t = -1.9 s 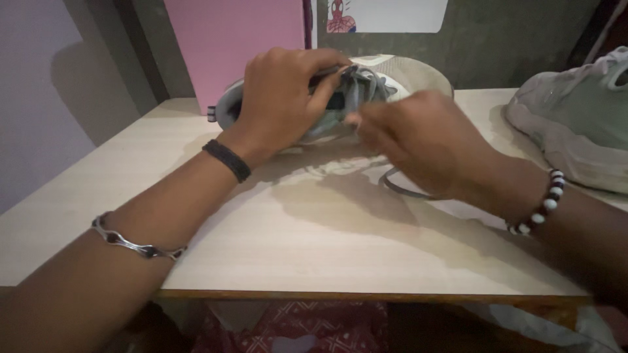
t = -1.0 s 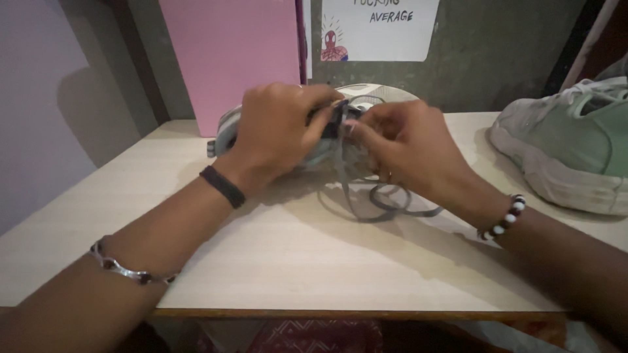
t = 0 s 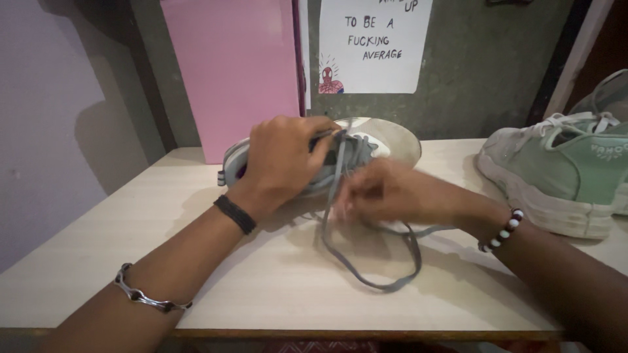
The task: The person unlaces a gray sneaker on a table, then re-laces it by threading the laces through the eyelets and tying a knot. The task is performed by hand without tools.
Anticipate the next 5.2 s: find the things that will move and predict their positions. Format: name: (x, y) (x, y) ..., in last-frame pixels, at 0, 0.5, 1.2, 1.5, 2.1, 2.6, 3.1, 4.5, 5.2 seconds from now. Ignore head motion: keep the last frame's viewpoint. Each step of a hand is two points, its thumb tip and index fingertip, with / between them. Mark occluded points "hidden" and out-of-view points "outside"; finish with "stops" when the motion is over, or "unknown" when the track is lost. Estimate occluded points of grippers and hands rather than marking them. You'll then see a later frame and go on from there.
gray shoelace: (353, 221) (370, 217) (364, 224) (367, 222) (371, 220) (358, 219) (363, 214) (398, 191) (372, 199)
left hand: (331, 137)/(336, 129) (331, 140)/(336, 132) (331, 135)/(340, 123) (325, 139)/(335, 142) (342, 181)/(342, 148) (334, 147)/(345, 138) (332, 149)/(340, 143) (331, 154)/(335, 156) (339, 166)/(333, 162)
right hand: (342, 209)/(339, 216) (348, 162)/(346, 169) (361, 156)/(350, 162) (369, 162)/(355, 152) (362, 182)/(353, 153) (366, 168)/(363, 159) (391, 135)/(389, 154) (417, 122)/(418, 120) (368, 158)/(367, 151)

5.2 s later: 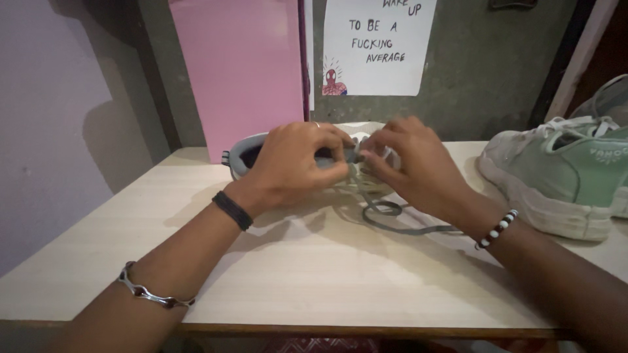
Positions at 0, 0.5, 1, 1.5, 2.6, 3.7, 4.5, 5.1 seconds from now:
gray sneaker: (324, 159) (322, 160) (329, 160) (332, 163) (332, 160) (337, 162) stops
gray shoelace: (375, 201) (378, 202) (391, 199) (390, 189) (391, 187) (401, 181) (381, 196) (404, 172)
left hand: (342, 168)/(336, 164) (345, 164)/(340, 163) (350, 175)/(340, 173) (355, 180)/(345, 180) (357, 174)/(353, 169) (351, 173)/(348, 174) (353, 175)/(345, 176) (351, 179)/(343, 177)
right hand: (371, 160)/(370, 153) (363, 161)/(365, 170) (381, 129)/(379, 134) (384, 133)/(376, 130) (379, 150)/(370, 131) (442, 101)/(439, 100) (373, 184)/(381, 174) (404, 137)/(398, 135)

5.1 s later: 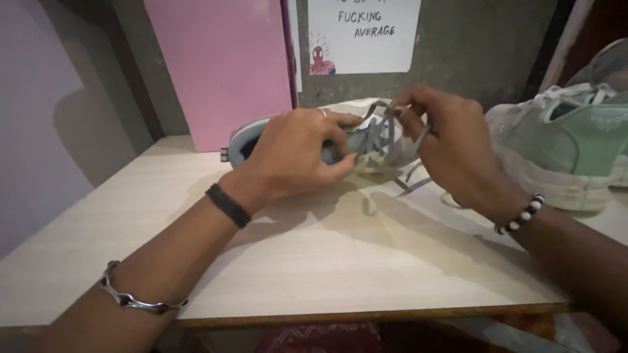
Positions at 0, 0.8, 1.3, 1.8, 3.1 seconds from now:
gray shoelace: (402, 149) (404, 145) (418, 165) (381, 175) (390, 184)
left hand: (348, 159)/(338, 157) (352, 167)/(347, 159) (353, 165)/(346, 160) (350, 160)/(347, 155) (355, 172)/(353, 170)
right hand: (401, 111)/(394, 109) (403, 119)/(397, 113) (422, 109)/(438, 69) (387, 193)/(368, 141) (373, 149)/(371, 157)

